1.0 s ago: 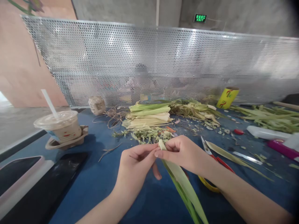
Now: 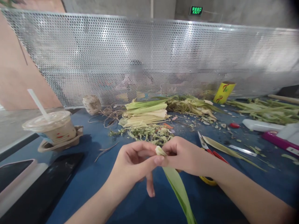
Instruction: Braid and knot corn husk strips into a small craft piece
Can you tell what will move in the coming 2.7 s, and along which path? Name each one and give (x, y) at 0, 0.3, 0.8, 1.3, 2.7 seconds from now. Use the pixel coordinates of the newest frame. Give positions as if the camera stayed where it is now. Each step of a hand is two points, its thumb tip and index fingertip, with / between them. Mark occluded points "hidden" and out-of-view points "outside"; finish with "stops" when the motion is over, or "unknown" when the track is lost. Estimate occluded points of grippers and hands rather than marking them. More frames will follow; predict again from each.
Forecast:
bunch of green corn husk strips: (175, 180) (174, 178) (167, 169) (159, 151) (148, 169)
scissors with red and yellow handles: (209, 157) (209, 157) (209, 157) (209, 157) (202, 155)
left hand: (163, 156)/(160, 157) (160, 150)/(159, 154) (142, 133)/(141, 138) (138, 132)/(138, 135) (143, 135)/(149, 137)
right hand: (152, 165)/(176, 164) (152, 163)/(172, 159) (152, 154)/(153, 165) (152, 149)/(156, 159) (205, 158)/(207, 154)

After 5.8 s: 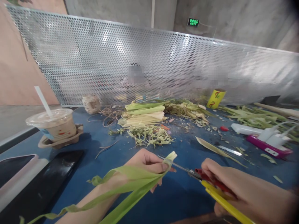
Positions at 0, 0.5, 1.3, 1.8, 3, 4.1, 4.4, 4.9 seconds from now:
bunch of green corn husk strips: (139, 182) (149, 185) (145, 186) (141, 200) (122, 159) (128, 163) stops
scissors with red and yellow handles: (206, 182) (206, 185) (208, 190) (208, 162) (212, 163) stops
left hand: (172, 166)/(176, 174) (174, 165)/(177, 176) (176, 171)/(170, 190) (177, 186)/(179, 201) (145, 130)/(146, 136) (146, 132)/(147, 143) stops
right hand: (215, 197)/(212, 186) (215, 202)/(201, 181) (211, 208)/(203, 195) (207, 165)/(212, 163) (168, 137)/(161, 128) (169, 139)/(162, 131) (166, 149)/(163, 136) (175, 142)/(168, 133)

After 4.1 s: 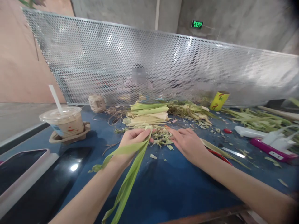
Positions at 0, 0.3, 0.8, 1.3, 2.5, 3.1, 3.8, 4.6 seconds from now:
bunch of green corn husk strips: (135, 159) (136, 159) (137, 160) (135, 160) (143, 163) (159, 144) (170, 136) (169, 136)
left hand: (153, 130)/(153, 140) (153, 130)/(153, 142) (153, 130)/(154, 142) (153, 130)/(153, 141) (160, 136)/(159, 147) (164, 141)/(173, 144) (173, 156)/(174, 145) (172, 152)/(176, 152)
right hand: (173, 138)/(167, 130) (170, 148)/(167, 136) (179, 141)/(173, 133) (156, 159)/(152, 146) (155, 134)/(149, 134) (170, 114)/(164, 114) (181, 107)/(175, 108) (180, 110)/(175, 108)

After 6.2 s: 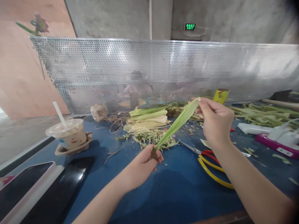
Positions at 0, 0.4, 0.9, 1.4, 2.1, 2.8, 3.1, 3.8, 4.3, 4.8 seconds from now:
bunch of green corn husk strips: (178, 123) (174, 134) (173, 134) (170, 125) (146, 138) (158, 169) (160, 168) (157, 163) (162, 163) (153, 145)
short piece of twine: (110, 156) (110, 156) (110, 156) (110, 156) (110, 156) (110, 156) (110, 156) (125, 136) (105, 145) (120, 145)
left hand: (160, 161)/(163, 159) (165, 157)/(175, 162) (166, 157)/(173, 173) (155, 145)/(160, 161) (141, 146)/(141, 165) (148, 168)/(158, 193) (150, 166)/(159, 186) (145, 161)/(145, 180) (149, 158)/(153, 172) (147, 143)/(145, 155)

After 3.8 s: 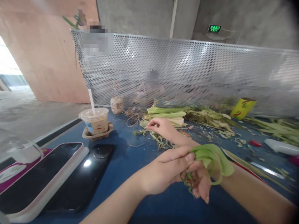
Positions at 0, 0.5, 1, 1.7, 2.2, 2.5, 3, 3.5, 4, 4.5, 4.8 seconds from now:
bunch of green corn husk strips: (211, 159) (209, 160) (190, 141) (191, 144) (194, 140) (192, 135) (183, 135) (185, 135) (190, 134) stops
short piece of twine: (146, 129) (127, 134) (145, 137) (187, 143) (186, 140) (186, 139) (178, 146) hidden hidden hidden hidden
left hand: (198, 153)/(192, 173) (195, 152)/(195, 168) (184, 138)/(181, 150) (186, 144)/(185, 152) (192, 144)/(188, 156) (184, 138)/(181, 150) (178, 136)/(174, 148) (168, 149)/(173, 149) (174, 144)/(177, 147) (176, 146)/(178, 142) (179, 145)/(183, 145)
right hand: (147, 129)/(147, 130) (130, 136)/(128, 134) unknown

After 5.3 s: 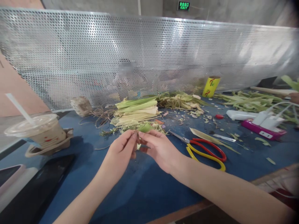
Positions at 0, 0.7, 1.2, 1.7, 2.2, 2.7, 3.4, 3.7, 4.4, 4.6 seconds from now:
bunch of green corn husk strips: (145, 129) (141, 132) (151, 146) (149, 149) (149, 148) (150, 146) (146, 148) (145, 154) (151, 154) (151, 152)
left hand: (139, 134)/(137, 145) (133, 131)/(129, 143) (137, 137)/(133, 150) (136, 143)/(138, 153) (134, 145)/(140, 150) (140, 142)/(141, 156) (139, 139)/(134, 155) (135, 137)/(130, 153) (136, 140)/(136, 156) (137, 145)/(141, 149)
right hand: (140, 133)/(143, 137) (141, 142)/(141, 142) (140, 143)/(138, 145) (142, 138)/(137, 138) (138, 141)/(133, 140) (143, 140)/(135, 141) (140, 151)/(129, 138) (143, 147)/(134, 144) (141, 139)/(139, 140) (144, 137)/(137, 139)

